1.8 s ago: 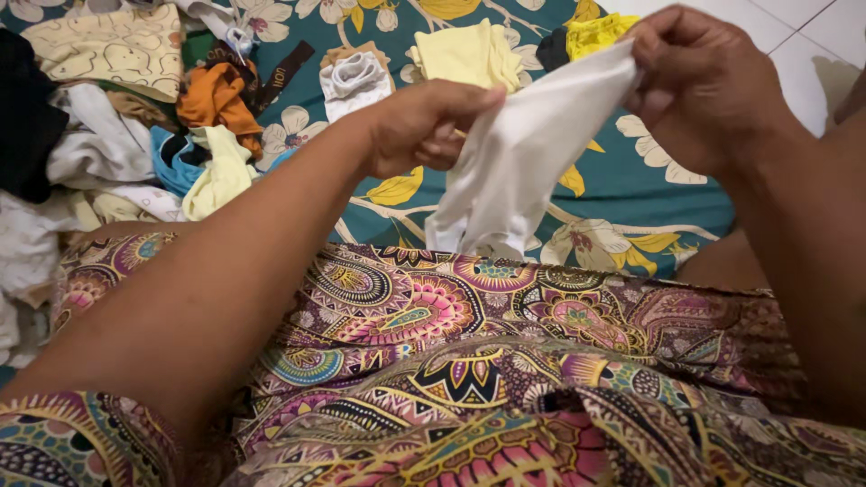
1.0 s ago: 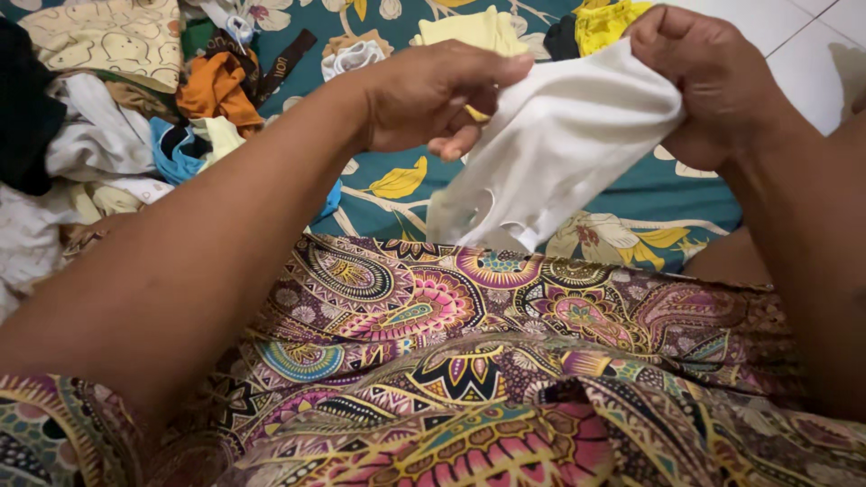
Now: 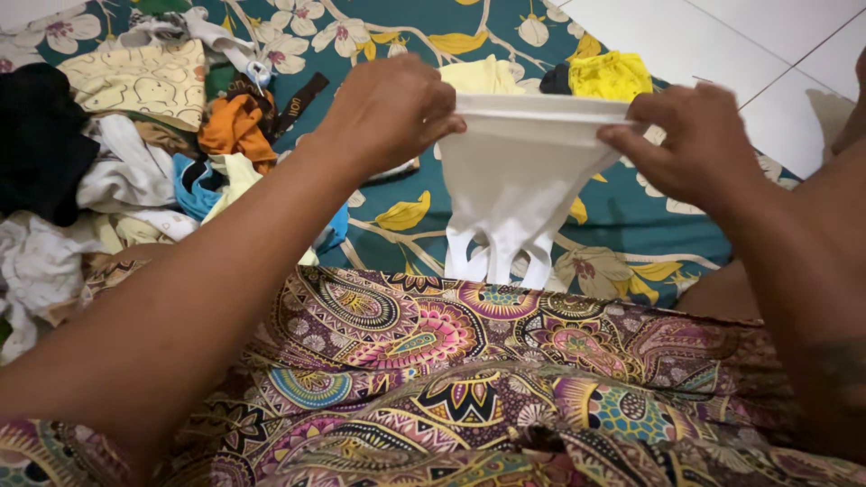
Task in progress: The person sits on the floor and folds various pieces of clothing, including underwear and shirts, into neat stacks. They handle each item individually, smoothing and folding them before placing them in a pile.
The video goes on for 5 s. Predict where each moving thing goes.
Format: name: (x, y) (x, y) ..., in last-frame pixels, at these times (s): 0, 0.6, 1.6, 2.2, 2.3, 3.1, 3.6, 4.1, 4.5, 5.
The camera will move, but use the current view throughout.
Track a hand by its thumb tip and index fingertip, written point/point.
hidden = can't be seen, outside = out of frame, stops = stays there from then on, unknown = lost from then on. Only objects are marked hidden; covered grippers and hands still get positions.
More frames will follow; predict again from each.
white tank top: (517, 176) (531, 149) (511, 181) (508, 207) (505, 207) (497, 221) (478, 204) (506, 188) (479, 191) (453, 175)
left hand: (461, 126)/(435, 119) (468, 80)/(462, 67) (482, 90)/(521, 53) (458, 222)/(443, 190) (468, 258)/(447, 228) (427, 288)/(430, 275) (396, 197)/(401, 200) (495, 240)/(486, 180) (491, 214)/(464, 165) (437, 161)/(455, 144)
right hand: (603, 139)/(631, 133) (700, 71)/(692, 60) (613, 196)/(616, 186) (592, 220)/(611, 215) (589, 220)/(606, 218) (594, 237)/(602, 226) (580, 135)/(591, 127) (510, 234)/(493, 195) (498, 188)/(489, 172) (472, 226)/(469, 175)

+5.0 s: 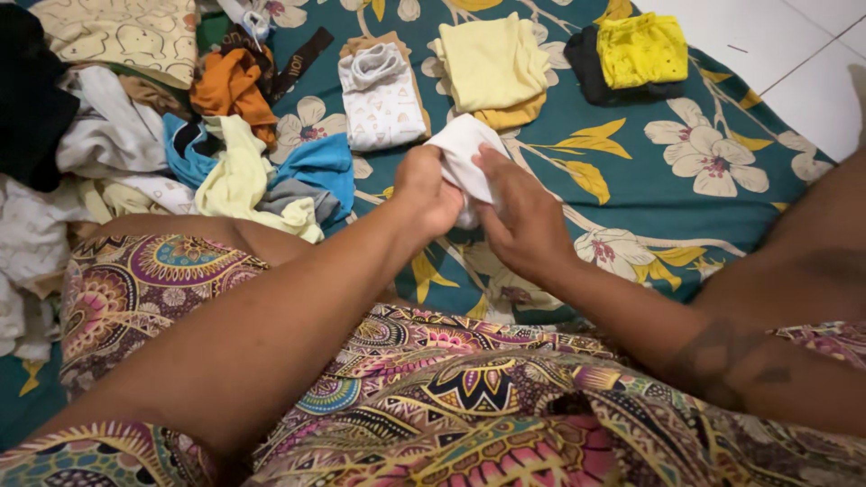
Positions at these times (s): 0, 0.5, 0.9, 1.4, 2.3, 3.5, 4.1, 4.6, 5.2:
white tank top: (464, 156) (505, 164) (559, 153) (720, 112) (705, 146) (676, 130) stops
pale yellow tank top: (241, 179) (241, 179) (241, 179) (241, 179) (241, 179) (258, 145) (491, 116) (464, 151) (478, 155)
left hand: (445, 143)/(464, 127) (441, 154)/(478, 142) (455, 163)/(481, 160) (462, 169)/(476, 179) (457, 170)/(468, 182) (243, 85)/(226, 92) (426, 122)/(423, 118) (506, 220)/(493, 198) (504, 193)/(470, 190)
right hand: (481, 208)/(479, 156) (510, 183)/(502, 179) (558, 175)/(547, 166) (725, 116)/(723, 102) (737, 173)/(761, 164) (506, 271)/(506, 211) (534, 193)/(538, 175) (513, 211)/(513, 186) (541, 174)/(551, 172)

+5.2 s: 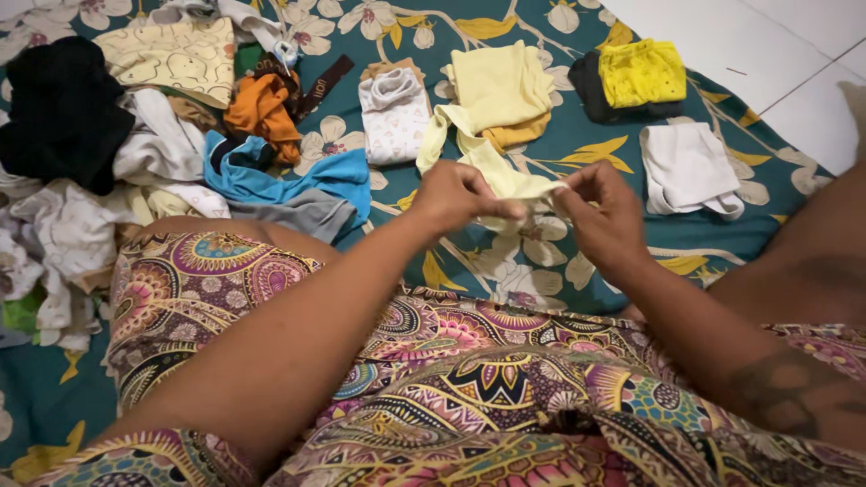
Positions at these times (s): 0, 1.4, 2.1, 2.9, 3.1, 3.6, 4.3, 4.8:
pale yellow tank top: (494, 173) (526, 200) (588, 223) (568, 205) (580, 229) (526, 211) (548, 218) (531, 215)
left hand: (519, 212)/(484, 208) (501, 198)/(525, 149) (518, 202)/(555, 168) (486, 155)/(491, 128) (510, 141)/(545, 159) (499, 123)/(514, 103) (549, 209)/(575, 171) (528, 199)/(534, 136)
right hand: (556, 194)/(567, 191) (566, 203)/(557, 194) (566, 228)/(552, 200) (598, 159)/(578, 108) (556, 187)/(534, 135) (539, 188)/(557, 181) (535, 241)/(532, 226) (537, 209)/(528, 190)

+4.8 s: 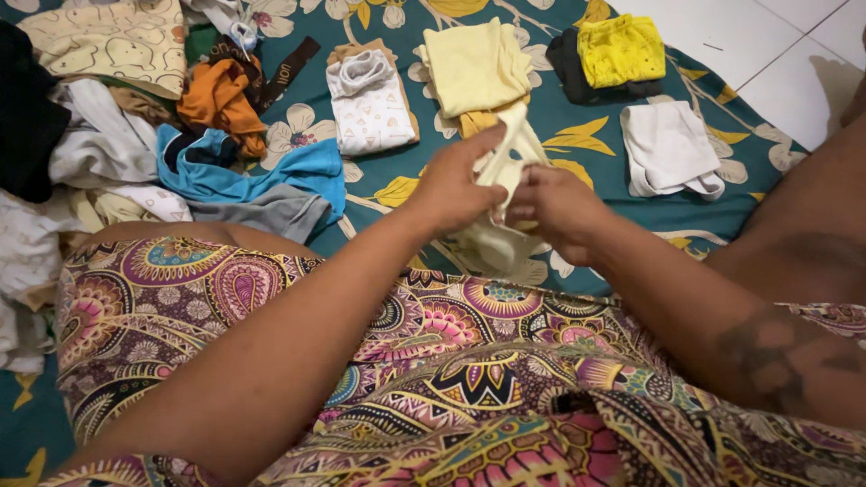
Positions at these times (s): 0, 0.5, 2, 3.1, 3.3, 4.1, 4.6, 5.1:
pale yellow tank top: (503, 203) (503, 206) (494, 181) (482, 187) (489, 211) (494, 211) (484, 217) (481, 183)
left hand: (501, 188)/(505, 123) (476, 192)/(498, 135) (461, 160)/(468, 91) (454, 131)/(462, 139) (466, 180)/(464, 193) (444, 185)/(459, 214) (489, 206)/(498, 197) (443, 165)/(429, 178)
right hand: (510, 197)/(501, 179) (503, 227)/(517, 188) (604, 70)/(602, 69) (582, 136)/(572, 128) (544, 166)/(546, 167) (508, 189)/(512, 163) (527, 197)/(541, 163) (565, 136)/(561, 132)

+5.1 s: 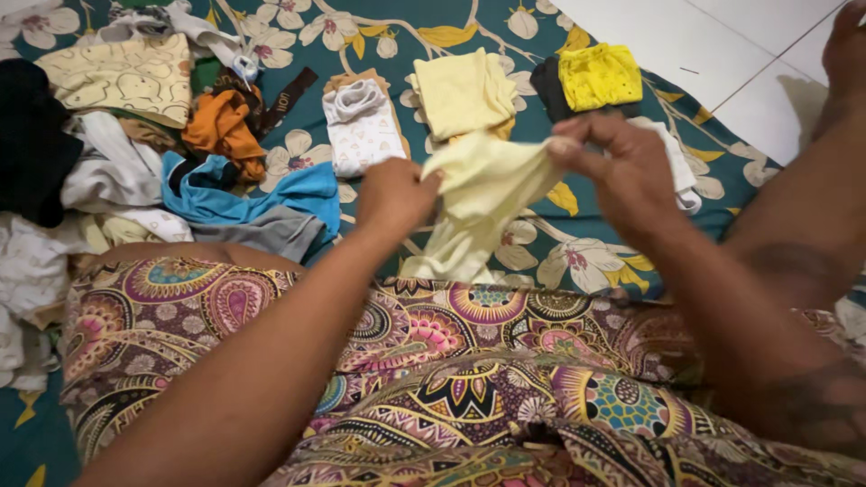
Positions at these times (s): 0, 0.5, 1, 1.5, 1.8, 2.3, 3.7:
pale yellow tank top: (480, 196) (494, 183) (547, 114) (578, 100) (505, 154) (500, 198) (500, 187)
left hand: (443, 178)/(429, 190) (377, 122)/(383, 106) (417, 67)/(452, 50) (452, 73)/(427, 68) (426, 96)/(409, 81) (444, 288)/(456, 264) (440, 156)/(427, 149)
right hand: (562, 149)/(559, 146) (596, 116)/(615, 111) (682, 34)/(697, 21) unknown

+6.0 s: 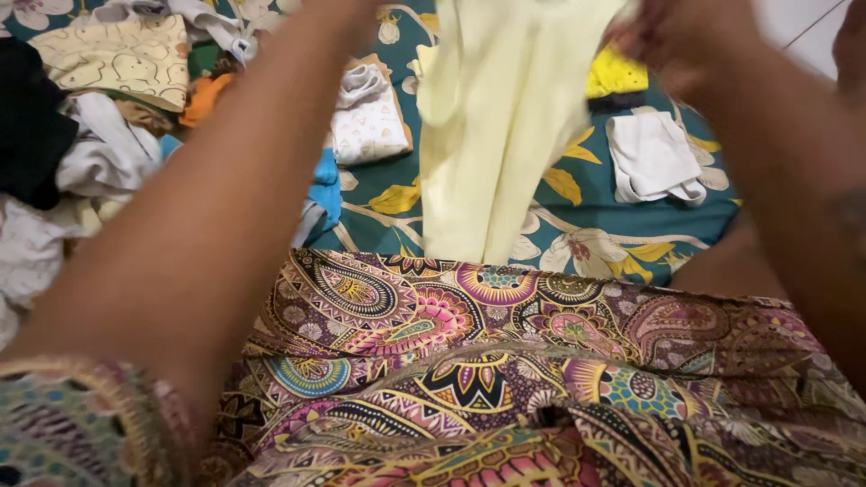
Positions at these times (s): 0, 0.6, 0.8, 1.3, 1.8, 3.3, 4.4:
pale yellow tank top: (494, 129) (474, 183) (478, 183) (484, 182) (481, 193) (492, 198) (492, 167)
left hand: (468, 14)/outside (451, 271)/(420, 254) (438, 266)/(419, 246) (430, 157)/(437, 146) (398, 229)/(404, 211) (393, 241)/(411, 231) (417, 99)/(393, 101)
right hand: outside/(639, 8) (501, 284)/(491, 243) (496, 291)/(484, 256) (547, 183)/(550, 184) (574, 236)/(573, 215) (598, 243)/(617, 228) (589, 127)/(600, 125)

